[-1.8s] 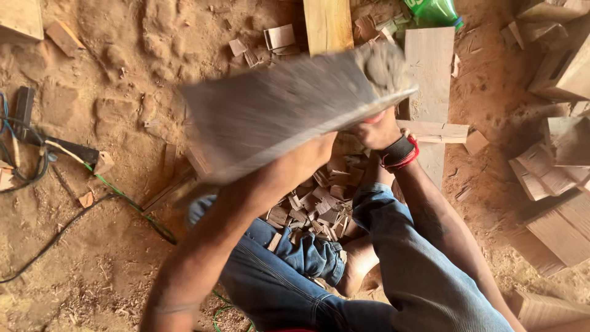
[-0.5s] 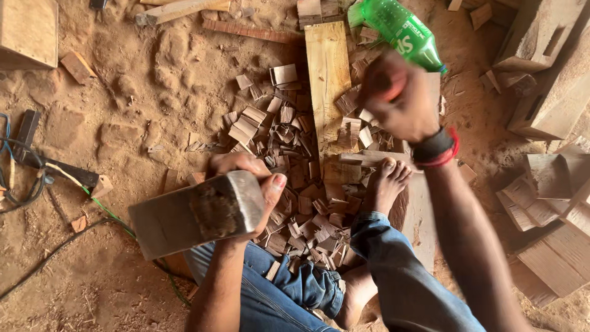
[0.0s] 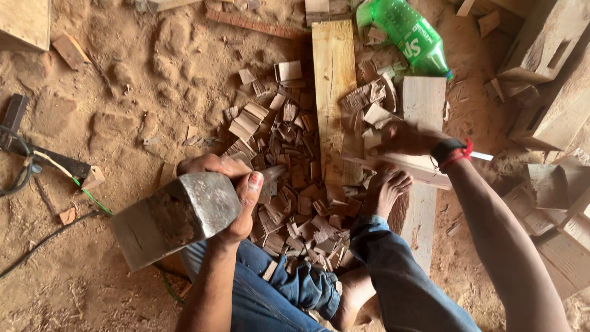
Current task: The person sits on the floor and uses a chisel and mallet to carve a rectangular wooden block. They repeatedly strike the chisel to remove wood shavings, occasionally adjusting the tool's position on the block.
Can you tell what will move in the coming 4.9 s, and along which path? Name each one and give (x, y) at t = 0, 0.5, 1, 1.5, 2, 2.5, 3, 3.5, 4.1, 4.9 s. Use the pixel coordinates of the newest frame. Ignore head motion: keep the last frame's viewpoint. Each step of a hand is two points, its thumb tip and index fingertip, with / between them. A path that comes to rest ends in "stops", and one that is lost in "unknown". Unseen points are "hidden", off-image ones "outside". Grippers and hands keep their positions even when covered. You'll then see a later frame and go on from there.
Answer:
steel adze hammer with wooden handle: (183, 217) (173, 217) (172, 221) (173, 221) (172, 207) (173, 207) (175, 211) (177, 212) (176, 179) (303, 137)
chisel with red handle: (429, 148) (429, 134) (435, 142) (432, 152) (409, 102) (400, 104) (384, 97) (385, 100) (366, 119) (363, 143)
rectangular wooden block: (398, 167) (384, 149) (376, 162) (379, 166) (378, 159) stops
left hand: (255, 171)/(236, 174) (237, 176)/(210, 164) (239, 178)/(219, 171) (234, 176)/(213, 168) (243, 168)/(225, 161) (239, 166)/(226, 162) (242, 167)/(227, 163) (244, 167)/(231, 167) (232, 137)/(240, 122) (311, 156)/(307, 137)
right hand: (376, 150)/(382, 137) (374, 143)/(380, 131) (369, 157)/(383, 145) (365, 166)/(376, 146) (391, 97)/(413, 74) (390, 74)/(403, 86) (363, 71)/(376, 81) (362, 74)/(374, 83) (341, 125)/(355, 105) (341, 144)/(366, 121)

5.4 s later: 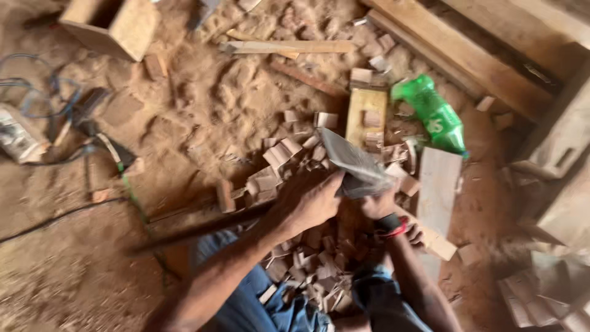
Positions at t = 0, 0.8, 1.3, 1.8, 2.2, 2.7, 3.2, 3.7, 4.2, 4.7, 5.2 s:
steel adze hammer with wooden handle: (346, 166) (260, 186) (241, 185) (233, 187) (235, 187) (239, 182) (238, 180) (248, 178) (274, 163) (299, 172) (336, 177)
chisel with red handle: (371, 192) (368, 189) (429, 150) (421, 148) (411, 143) (415, 148) (411, 151) (408, 151) (412, 163) (424, 162) (438, 160)
left hand: (338, 189)/(351, 161) (324, 177)/(316, 186) (304, 168)/(290, 164) (299, 167)/(287, 167) (300, 167)/(288, 164) (303, 159)/(289, 159) (302, 158)/(285, 155) (313, 158)/(297, 158) (339, 171)/(326, 172) (331, 189)/(315, 190) (351, 209)/(345, 202)
right hand: (361, 185)/(368, 166) (356, 193)/(369, 178) (409, 129)/(419, 144) (398, 128)/(410, 142) (390, 127)/(402, 138) (390, 135)/(401, 140) (388, 140)/(396, 141) (380, 144)/(392, 141) (386, 164)/(400, 154) (349, 196)/(372, 163) (362, 198)/(375, 176)

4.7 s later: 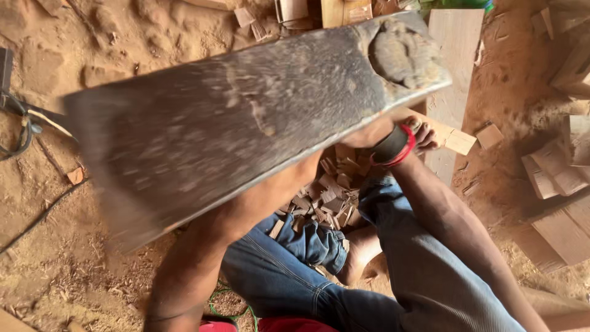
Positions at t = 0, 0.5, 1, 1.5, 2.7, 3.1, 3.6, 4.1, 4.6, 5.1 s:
steel adze hammer with wooden handle: (258, 120) (308, 116) (197, 191) (154, 226) (171, 136) (303, 51) (184, 118) (177, 138) (182, 138) (187, 147)
chisel with red handle: (427, 69) (447, 64) (470, 58) (467, 20) (409, 56) (383, 66) (436, 47) (442, 39) (417, 33) (422, 42)
left hand: (304, 133)/(284, 139) (332, 154)/(324, 148) (276, 170)/(262, 163) (261, 183)/(241, 177) (266, 139)/(252, 147) (297, 90)/(287, 91) (305, 115)/(296, 108) (272, 102)/(255, 116) (275, 100)/(257, 111) (278, 107)/(262, 122)
right hand: (338, 126)/(362, 77) (355, 124)/(368, 92) (453, 45)/(469, 43) (450, 21)/outside (386, 53)/(403, 23) (363, 67)/(374, 56) (404, 33)/(423, 40) (409, 6)/(429, 31) (391, 13)/(403, 12) (391, 27)/(408, 5)

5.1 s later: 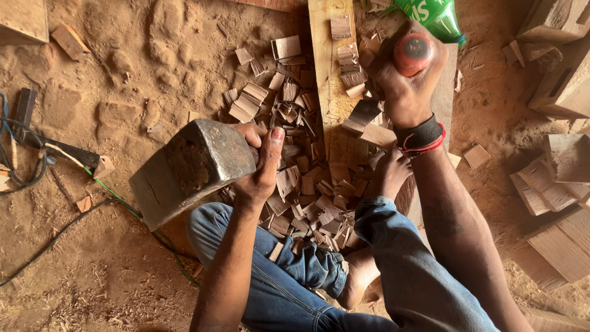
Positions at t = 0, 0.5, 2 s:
steel adze hammer with wooden handle: (195, 171) (47, 111) (262, 130)
chisel with red handle: (401, 72) (385, 101) hidden
left hand: (276, 133)/(262, 146) (293, 139)/(282, 130) (311, 131)/(298, 128)
right hand: (373, 61)/(386, 43) (363, 105)/(384, 75) (357, 126)/(386, 89)

